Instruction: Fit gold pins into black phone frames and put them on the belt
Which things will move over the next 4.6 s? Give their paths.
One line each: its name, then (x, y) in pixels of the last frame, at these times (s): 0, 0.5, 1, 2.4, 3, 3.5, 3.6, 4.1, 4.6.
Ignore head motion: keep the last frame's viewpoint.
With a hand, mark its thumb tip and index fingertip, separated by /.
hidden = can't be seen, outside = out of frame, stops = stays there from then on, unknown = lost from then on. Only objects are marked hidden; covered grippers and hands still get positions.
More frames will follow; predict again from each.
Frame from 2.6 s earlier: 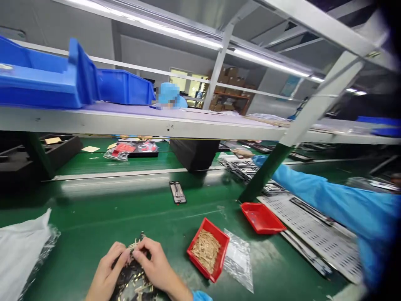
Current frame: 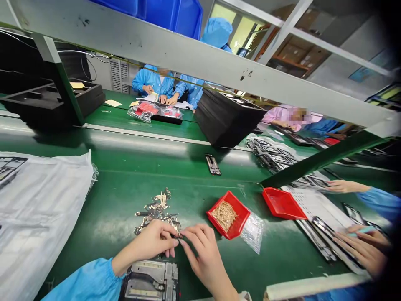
black phone frame: (151, 281) (151, 281) (151, 281) (160, 283) (166, 284) (166, 286) (167, 286) (164, 267) (162, 272)
left hand: (181, 245)/(180, 243) (182, 251)/(183, 241) (175, 244)/(176, 236) outside/(151, 284) outside/(160, 268) outside/(162, 257) outside/(163, 256) (155, 267)/(154, 268) (149, 272)/(147, 300)
right hand: (186, 241)/(180, 235) (231, 223)/(228, 216) (184, 248)/(182, 251) (173, 269)/(169, 269) (178, 265)/(177, 270) (178, 264)/(173, 262) (180, 265)/(178, 261) (181, 266)/(177, 270) (177, 272)/(178, 273)

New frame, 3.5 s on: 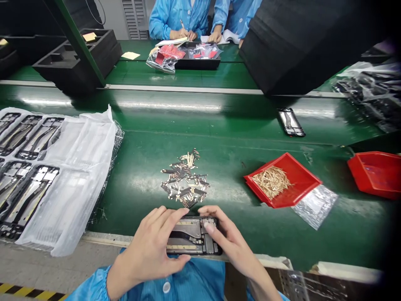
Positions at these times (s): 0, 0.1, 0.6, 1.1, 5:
black phone frame: (190, 236) (191, 237) (187, 221) (185, 223) (289, 78)
left hand: (181, 251)/(187, 211) (182, 253)/(188, 211) (180, 218)/(179, 218) (174, 220)/(173, 240) (187, 171)/(188, 166)
right hand: (205, 220)/(200, 217) (207, 221)/(204, 217) (208, 222)/(203, 225) (203, 226)/(204, 227) (195, 165)/(197, 163)

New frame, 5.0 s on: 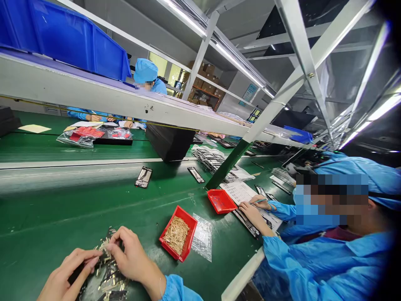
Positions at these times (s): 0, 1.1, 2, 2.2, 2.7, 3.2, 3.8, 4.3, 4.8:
left hand: (94, 265)/(98, 255) (98, 261)/(101, 239) (94, 260)/(90, 269) (95, 257)/(96, 260) (94, 259)/(108, 256) (116, 282)/(117, 290) outside outside/(124, 269) (106, 289)/(113, 270)
right hand: (106, 250)/(107, 247) (109, 237)/(110, 247) (99, 258)/(98, 266) (99, 259)/(98, 268) (107, 262)/(102, 268) (166, 256)/(162, 246) (145, 274)/(139, 278) (138, 292)/(131, 282) outside

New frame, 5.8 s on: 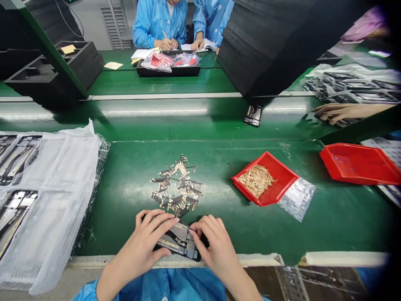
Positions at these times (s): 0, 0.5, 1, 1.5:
black phone frame: (177, 240) (185, 250) (187, 253) (182, 254)
left hand: (168, 245)/(179, 221) (174, 256)/(179, 247) (177, 264)/(183, 224) (179, 248)/(178, 221)
right hand: (192, 229)/(191, 234) (198, 235)/(196, 237) (202, 229)/(197, 237) (201, 232)/(195, 235)

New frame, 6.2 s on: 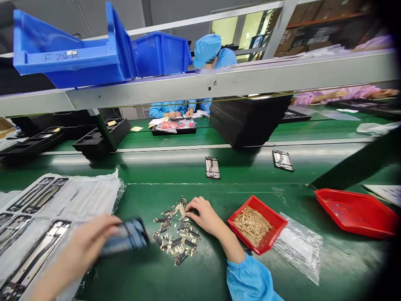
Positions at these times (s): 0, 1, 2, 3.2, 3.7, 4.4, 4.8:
black phone frame: (124, 237) (151, 254) (151, 254) (151, 254) (156, 264) stops
left hand: (115, 227)/(118, 224) (168, 203)/(172, 214) (163, 203)/(172, 207) (194, 266)/(198, 257) (177, 291)/(181, 262) outside/(173, 271) outside/(171, 282)
right hand: (187, 213)/(187, 214) (176, 212)/(175, 217) (181, 213)/(180, 219) (247, 243)/(238, 233) (192, 277)/(191, 284) (190, 282)/(186, 285) (191, 287)/(189, 279)

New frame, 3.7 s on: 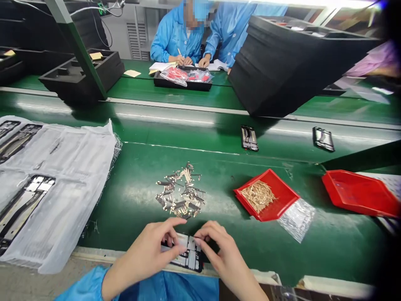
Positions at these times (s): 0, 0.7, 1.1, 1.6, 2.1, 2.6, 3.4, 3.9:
black phone frame: (182, 252) (176, 245) (182, 248) (193, 253) (192, 255) (190, 242) (178, 247) (182, 257)
left hand: (184, 249)/(187, 224) (166, 261)/(178, 230) (172, 261)/(178, 241) (174, 267)/(183, 224) (177, 270)/(185, 227) (168, 235)/(174, 235) (164, 241)/(171, 252) (162, 239)/(166, 248)
right hand: (198, 236)/(197, 241) (194, 239)/(190, 241) (196, 244)/(194, 237) (202, 238)/(197, 239) (205, 239)/(199, 238) (202, 244)/(197, 247) (193, 251)/(182, 250) (190, 251)/(181, 246)

